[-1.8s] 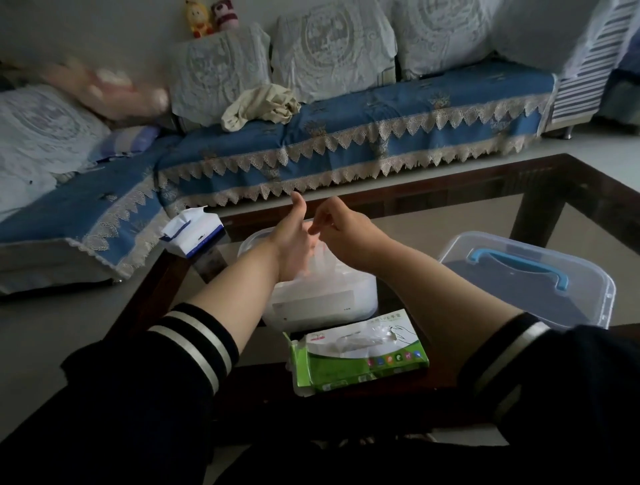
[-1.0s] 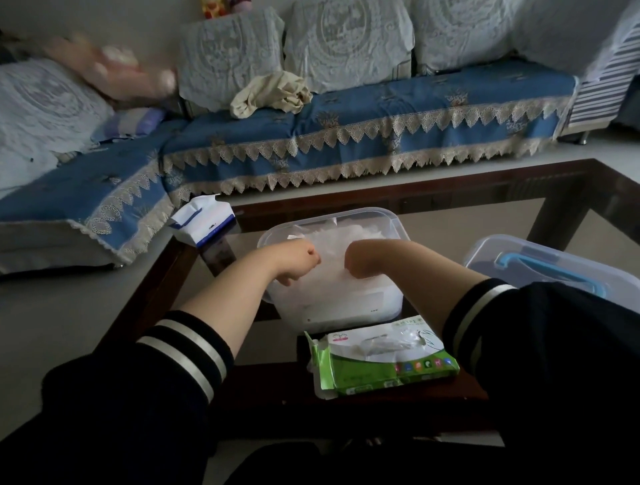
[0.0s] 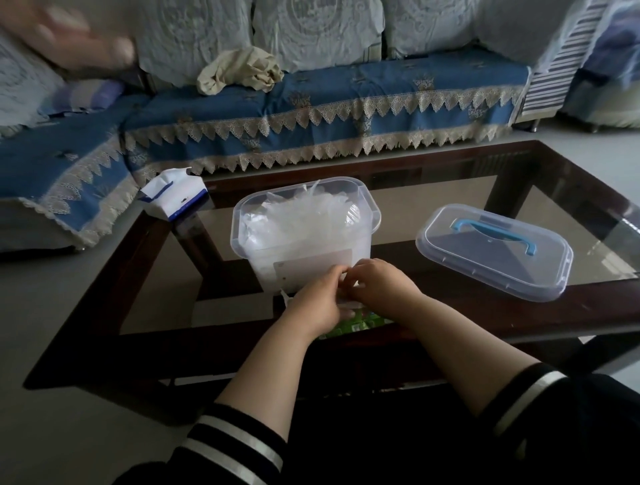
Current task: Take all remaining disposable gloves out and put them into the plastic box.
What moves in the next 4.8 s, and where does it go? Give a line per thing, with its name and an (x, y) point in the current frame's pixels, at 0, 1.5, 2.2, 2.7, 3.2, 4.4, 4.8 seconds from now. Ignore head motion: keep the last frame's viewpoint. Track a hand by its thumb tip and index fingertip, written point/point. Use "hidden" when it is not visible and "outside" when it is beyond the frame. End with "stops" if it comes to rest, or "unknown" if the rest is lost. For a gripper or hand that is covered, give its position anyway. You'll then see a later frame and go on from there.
clear disposable glove: hidden (381, 240) (351, 224) (323, 210) (292, 227) hidden hidden
clear disposable glove: hidden hidden hidden hidden hidden (345, 294) (349, 280)
left hand: (354, 315)/(349, 269) (360, 162)/(383, 172) (316, 195)/(326, 191) (287, 194)/(285, 168) (260, 240)/(256, 219) (350, 315)/(338, 284) (344, 317)/(334, 290)
right hand: (345, 288)/(342, 290) (368, 223)/(378, 195) (384, 213)/(398, 185) (344, 162)/(352, 151) (321, 240)/(302, 218) (339, 295)/(340, 298) (345, 248)/(346, 254)

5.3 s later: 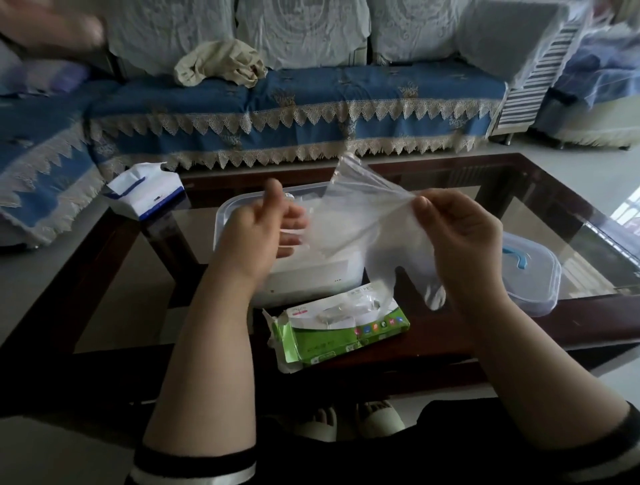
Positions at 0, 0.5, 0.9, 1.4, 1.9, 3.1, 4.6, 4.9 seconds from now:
clear disposable glove: (375, 218) (344, 202) (297, 224) (288, 237) (296, 230) hidden hidden hidden
clear disposable glove: hidden hidden hidden hidden hidden (342, 296) (296, 242) (304, 231)
left hand: (276, 181)/(309, 213) (307, 168)/(299, 157) (280, 222)/(265, 203) (262, 255)/(258, 233) (251, 250)/(255, 231) (342, 324)/(331, 287) (280, 217)/(274, 230) (282, 223)/(272, 239)
right hand: (414, 204)/(413, 198) (367, 167)/(367, 165) (297, 203)/(296, 202) (301, 251)/(306, 245) (316, 199)/(314, 195) (336, 263)/(339, 275) (281, 234)/(289, 245) (300, 232)/(300, 230)

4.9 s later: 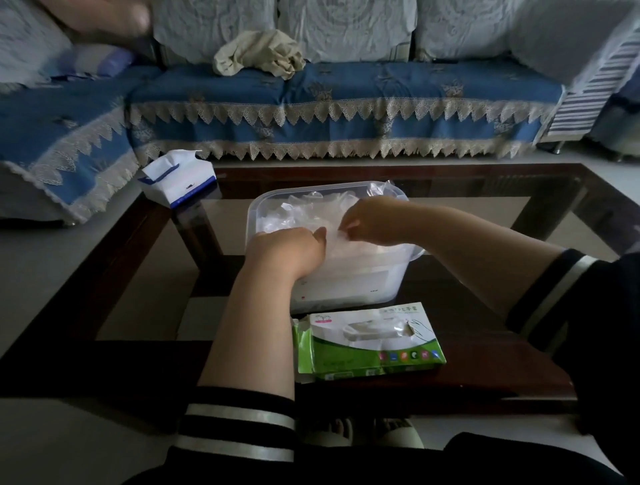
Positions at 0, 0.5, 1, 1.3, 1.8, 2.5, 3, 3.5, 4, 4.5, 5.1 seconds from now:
clear disposable glove: hidden hidden hidden hidden (402, 308) (410, 234) (413, 260) (394, 246) (383, 197) (324, 223) hidden
clear disposable glove: hidden hidden hidden hidden (405, 306) (431, 235) (431, 265) (459, 269) (548, 204) (545, 218) (384, 186)
left hand: (320, 225)/(306, 240) (335, 224)/(315, 231) (355, 210)/(356, 214) (381, 366)/(376, 313) (376, 365)/(365, 310) (328, 154)/(378, 190) (412, 230)/(411, 200) (368, 187)/(374, 187) (329, 149)/(339, 152) (301, 190)/(309, 171) (325, 124)/(334, 143)
right hand: (339, 236)/(338, 233) (349, 212)/(343, 207) (378, 310)/(380, 298) (370, 336)/(363, 319) (405, 265)/(404, 268) (469, 214)/(471, 196) (473, 246)/(438, 217) (452, 249)/(432, 243) (601, 187)/(584, 191) (597, 198)/(572, 189) (393, 143)/(380, 150)

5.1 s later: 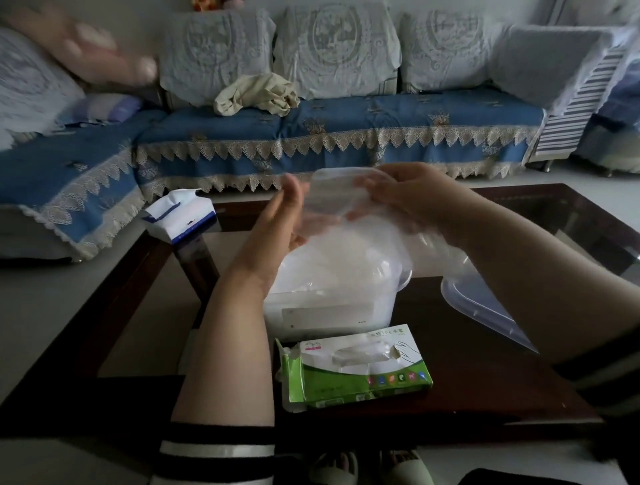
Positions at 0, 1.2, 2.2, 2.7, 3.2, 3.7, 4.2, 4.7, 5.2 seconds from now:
clear disposable glove: (360, 220) (304, 271) hidden hidden hidden hidden hidden hidden hidden
clear disposable glove: hidden hidden (364, 348) (370, 345) (371, 270) (378, 292) (356, 261) (319, 260) (322, 264)
left hand: (299, 172)/(314, 183) (266, 280)/(277, 260) (363, 360)/(360, 335) (354, 370)/(352, 336) (286, 225)/(342, 245) (372, 259)/(366, 216) (314, 212)/(327, 174) (280, 266)/(279, 221) (284, 254)/(280, 222)
right hand: (365, 183)/(355, 189) (315, 292)/(304, 259) (356, 362)/(357, 338) (366, 299)/(366, 306) (418, 249)/(423, 245) (397, 263)/(403, 260) (394, 249)/(410, 201) (336, 247)/(330, 214) (378, 279)/(379, 273)

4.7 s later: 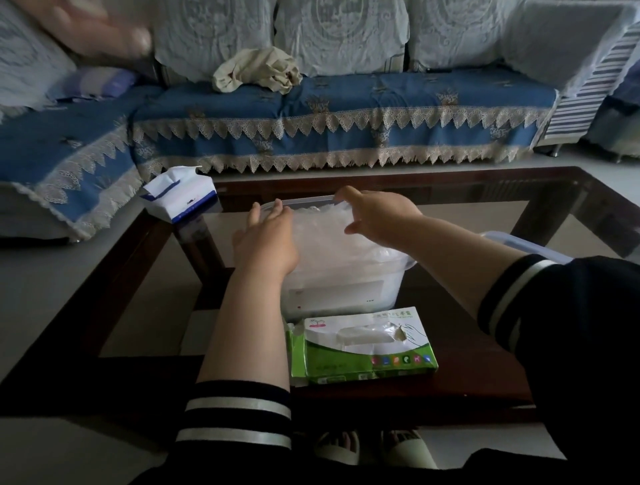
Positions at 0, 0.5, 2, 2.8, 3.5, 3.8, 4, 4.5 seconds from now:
clear disposable glove: hidden hidden (431, 239) (322, 233) (331, 234) (348, 232) (355, 234) (346, 231)
left hand: (287, 246)/(285, 199) (292, 233)/(288, 199) (391, 181)/(361, 165) (311, 248)/(287, 216) (296, 210)/(305, 200) (321, 226)/(326, 232) (339, 221)/(340, 228) (355, 236)/(340, 245)
right hand: (345, 227)/(339, 193) (395, 259)/(396, 253) (471, 220)/(474, 210) (322, 230)/(310, 195) (320, 224)/(342, 200) (364, 175)/(379, 182) (367, 194)/(377, 194) (376, 168)/(373, 166)

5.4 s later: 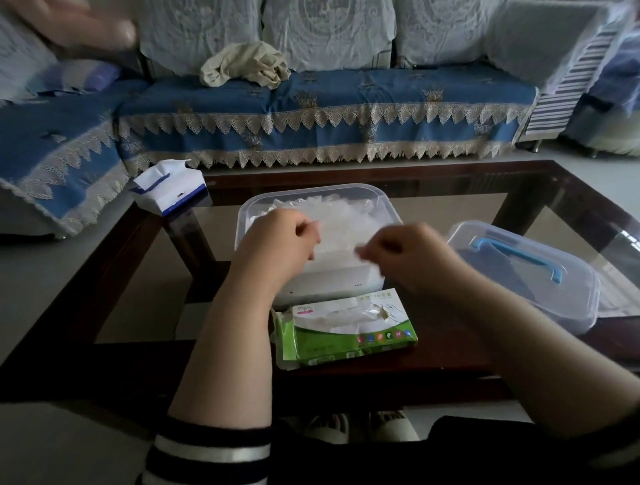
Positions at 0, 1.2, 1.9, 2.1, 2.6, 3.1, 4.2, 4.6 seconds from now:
clear disposable glove: hidden (376, 244) (311, 222) (305, 230) (319, 227) hidden hidden hidden
clear disposable glove: hidden hidden hidden hidden hidden hidden (405, 247) (323, 204)
left hand: (318, 222)/(317, 244) (374, 196)/(336, 168) (281, 200)/(282, 199) (279, 240)/(276, 219) (266, 238)/(274, 222) (355, 298)/(355, 286) (401, 202)/(359, 165) (282, 189)/(297, 185)
right hand: (353, 256)/(361, 262) (399, 219)/(404, 212) (320, 231)/(323, 201) (325, 250)/(320, 232) (400, 176)/(392, 178) (342, 322)/(338, 305) (417, 207)/(419, 194) (329, 192)/(327, 170)

